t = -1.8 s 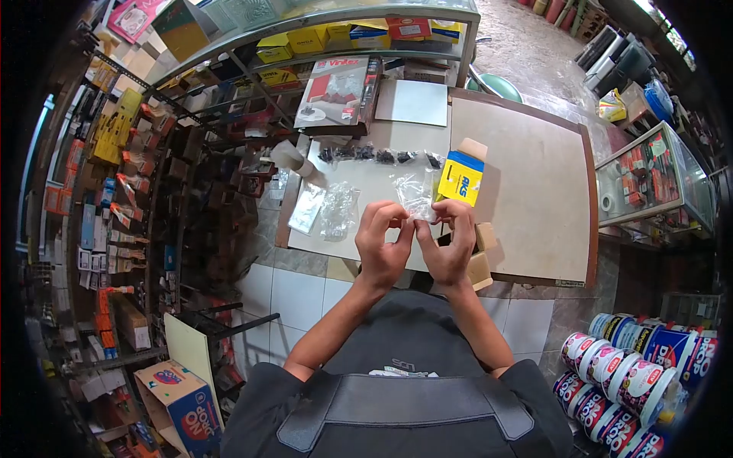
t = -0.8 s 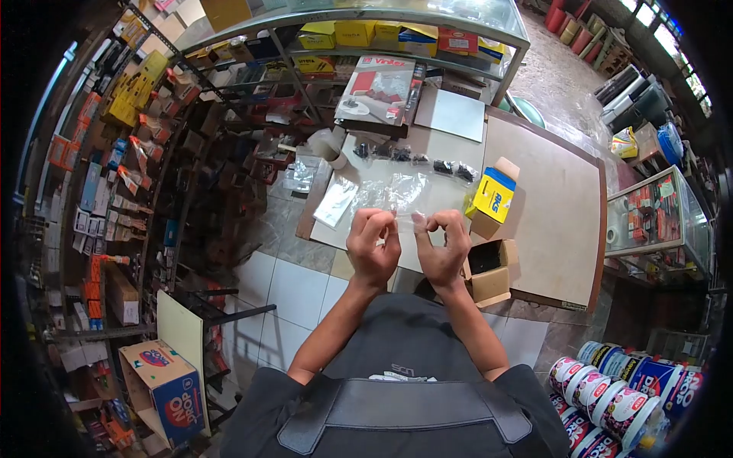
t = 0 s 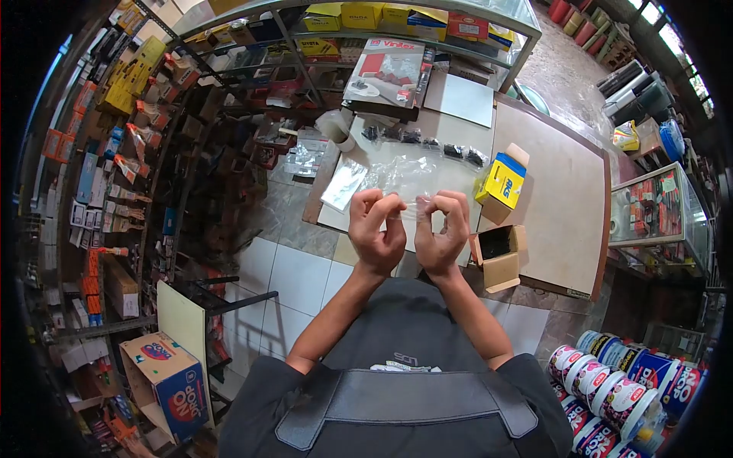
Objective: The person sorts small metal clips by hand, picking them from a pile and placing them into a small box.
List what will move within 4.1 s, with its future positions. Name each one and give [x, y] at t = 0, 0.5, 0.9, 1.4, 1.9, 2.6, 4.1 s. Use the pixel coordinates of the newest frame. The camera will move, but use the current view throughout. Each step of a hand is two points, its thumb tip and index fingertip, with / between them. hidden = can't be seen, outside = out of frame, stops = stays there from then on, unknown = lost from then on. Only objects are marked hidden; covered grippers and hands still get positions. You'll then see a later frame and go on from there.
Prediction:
small clear plastic bag: [412, 190] [418, 193] [416, 193] [429, 191] [430, 189] [427, 191] [452, 208]
left hand: [397, 205]/[399, 203] [403, 211]/[402, 212] [404, 208]/[403, 216] [412, 202]/[409, 213] [420, 196]/[413, 212] [421, 200]/[420, 202] [432, 219]/[431, 217]
right hand: [424, 202]/[432, 205] [430, 205]/[442, 207] [426, 212]/[438, 208] [438, 198]/[454, 202] [441, 187]/[456, 191] [436, 199]/[453, 200] [456, 220]/[466, 228]

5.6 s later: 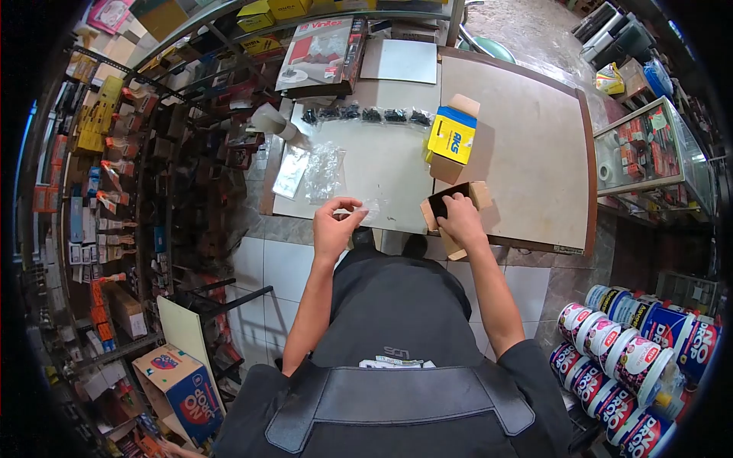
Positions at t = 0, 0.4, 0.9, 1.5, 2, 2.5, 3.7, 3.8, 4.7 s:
small clear plastic bag: [369, 208] [351, 196] [337, 193] [329, 197] [321, 201] [319, 204] [335, 207] stops
pinch of small black screws: hidden hidden hidden [443, 203] [383, 179] [375, 170] stops
left hand: [362, 210]/[359, 204] [337, 196]/[334, 196] [323, 195]/[322, 195] [317, 197]/[316, 197] [308, 201]/[307, 201] [308, 206]/[306, 206] [323, 208]/[321, 206] [324, 208]/[322, 206] [329, 207]/[327, 206]
right hand: [442, 220]/[446, 203] [438, 215]/[442, 203] [436, 209]/[438, 202] [450, 195]/[447, 191] [388, 174]/[383, 170] [386, 173]/[382, 169] [438, 211]/[443, 205] [438, 207]/[443, 202] [444, 212]/[452, 198]

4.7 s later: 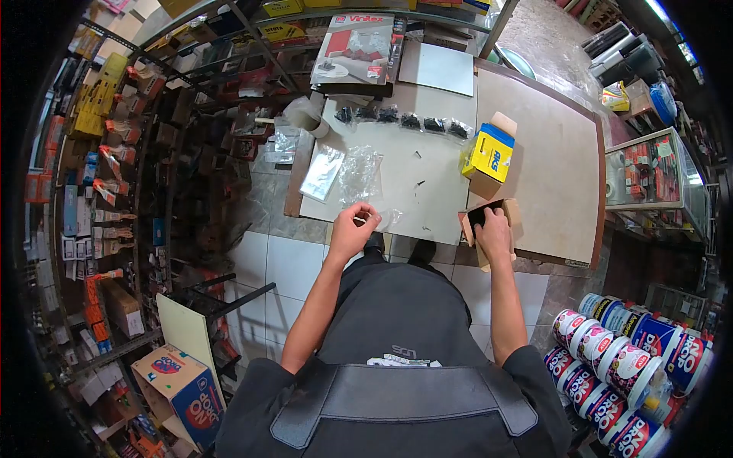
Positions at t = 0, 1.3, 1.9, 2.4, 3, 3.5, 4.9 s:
small clear plastic bag: [388, 218] [386, 217] [386, 213] [370, 216] [376, 216] [390, 216] [387, 215]
pinch of small black screws: hidden [491, 216] [481, 204] [429, 173] [434, 178] stops
left hand: [378, 218]/[374, 215] [375, 217]/[371, 216] [376, 212]/[371, 210] [359, 217]/[356, 216] [364, 217]/[360, 217] [379, 214]/[376, 212] [376, 214]/[372, 213]
right hand: [480, 226]/[488, 213] [495, 219]/[494, 214] [488, 205]/[482, 198] [434, 173]/[432, 169] [476, 187]/[470, 180] [476, 228]/[479, 221] [489, 199]/[484, 206]

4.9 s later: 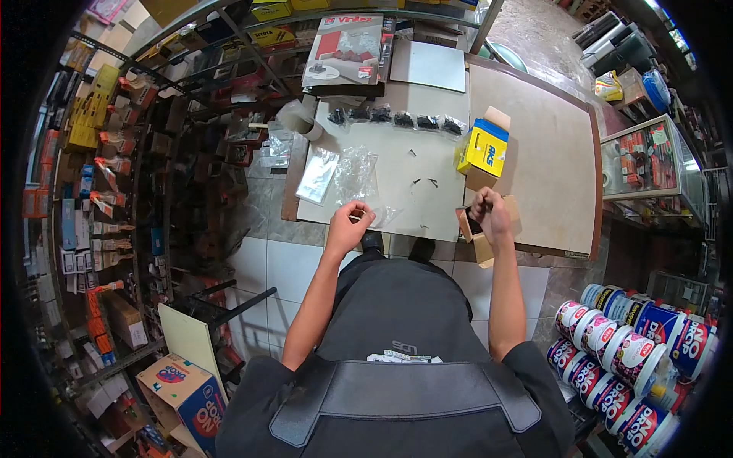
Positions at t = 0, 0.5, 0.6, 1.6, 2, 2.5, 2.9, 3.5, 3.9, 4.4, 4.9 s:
small clear plastic bag: [384, 215] [367, 218] [365, 220] [377, 217] [377, 221] [379, 222] [377, 223] [381, 218] [379, 215] [367, 218] [371, 217]
pinch of small black screws: [482, 203] [429, 176] [428, 171] [433, 174] [433, 174] [433, 174] [433, 174] [433, 174] [433, 174] hidden hidden
pinch of small black screws: hidden hidden hidden hidden hidden hidden [485, 213] [496, 209] [478, 197] [420, 177] [420, 176]
left hand: [373, 215]/[369, 213] [358, 220]/[354, 219] [356, 223]/[352, 222] [367, 219]/[363, 216] [367, 223]/[363, 220] [369, 223]/[365, 222] [367, 224]/[363, 222] [371, 219]/[367, 216] [369, 216]/[365, 215] [357, 221]/[354, 220] [361, 218]/[357, 217]
right hand: [486, 194]/[481, 202] [432, 168]/[426, 170] [430, 170]/[424, 167] [479, 214]/[488, 207] [473, 217]/[482, 208] [476, 215]/[483, 209] [485, 215]/[488, 210] [501, 208]/[496, 202] [482, 196]/[477, 188] [424, 178]/[421, 171] [484, 188]/[477, 183]

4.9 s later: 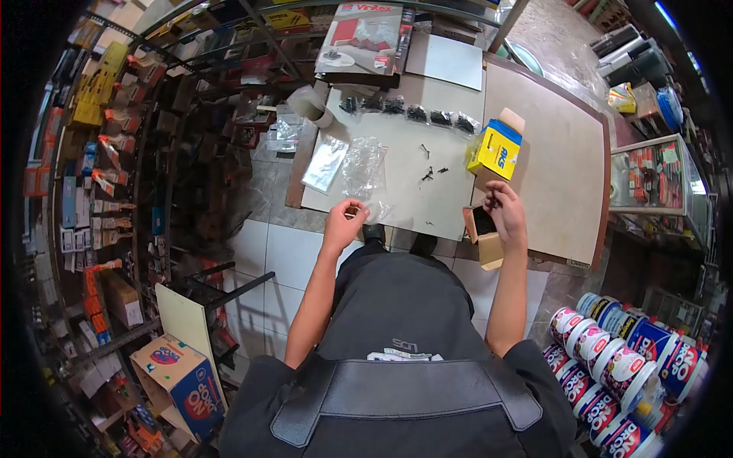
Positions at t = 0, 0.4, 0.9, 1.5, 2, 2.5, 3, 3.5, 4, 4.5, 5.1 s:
pinch of small black screws: hidden hidden hidden [497, 213] [457, 166] [433, 164] stops
pinch of small black screws: hidden hidden hidden hidden hidden hidden hidden hidden hidden [497, 216] [474, 192]
right hand: [494, 190]/[488, 185] [483, 224]/[485, 216] [483, 219]/[490, 218] [491, 212]/[495, 217] [462, 159]/[456, 156] [440, 170]/[434, 161] [467, 182]/[467, 166] [479, 225]/[487, 210] [480, 223]/[485, 217] [494, 211]/[494, 216] [480, 187]/[472, 182]

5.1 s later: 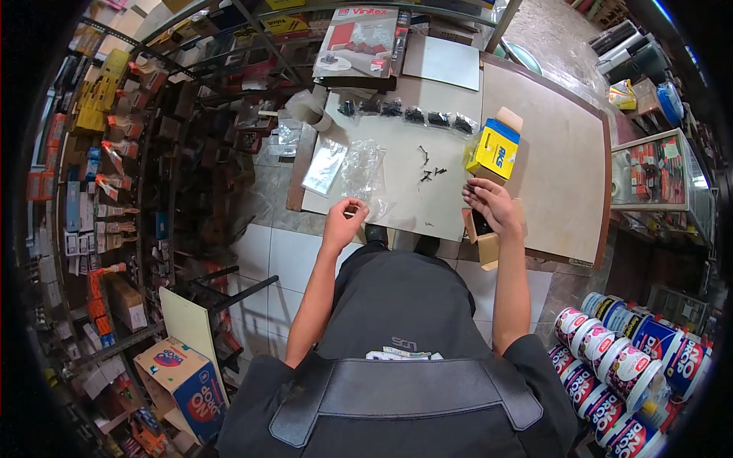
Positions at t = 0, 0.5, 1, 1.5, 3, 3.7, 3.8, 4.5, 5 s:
small clear plastic bag: [378, 210] [371, 210] [376, 211] [395, 215] [380, 204] [395, 204] [395, 205] [385, 211] [375, 216]
pinch of small black screws: [472, 191] [440, 173] [441, 172] [442, 174] hidden hidden hidden hidden hidden
left hand: [367, 209]/[363, 208] [359, 211]/[357, 210] [365, 212]/[361, 210] [377, 211]/[373, 210] [364, 204]/[361, 202] [377, 199]/[373, 197] [378, 200]/[374, 197] [367, 208]/[364, 206] [357, 213]/[355, 211]
right hand: [478, 186]/[470, 182] [442, 167]/[438, 166] [451, 167]/[445, 166] [497, 211]/[494, 209] [442, 158]/[435, 161] [449, 154]/[441, 154] [458, 157]/[450, 155] [482, 225]/[490, 218] [480, 223]/[487, 217]

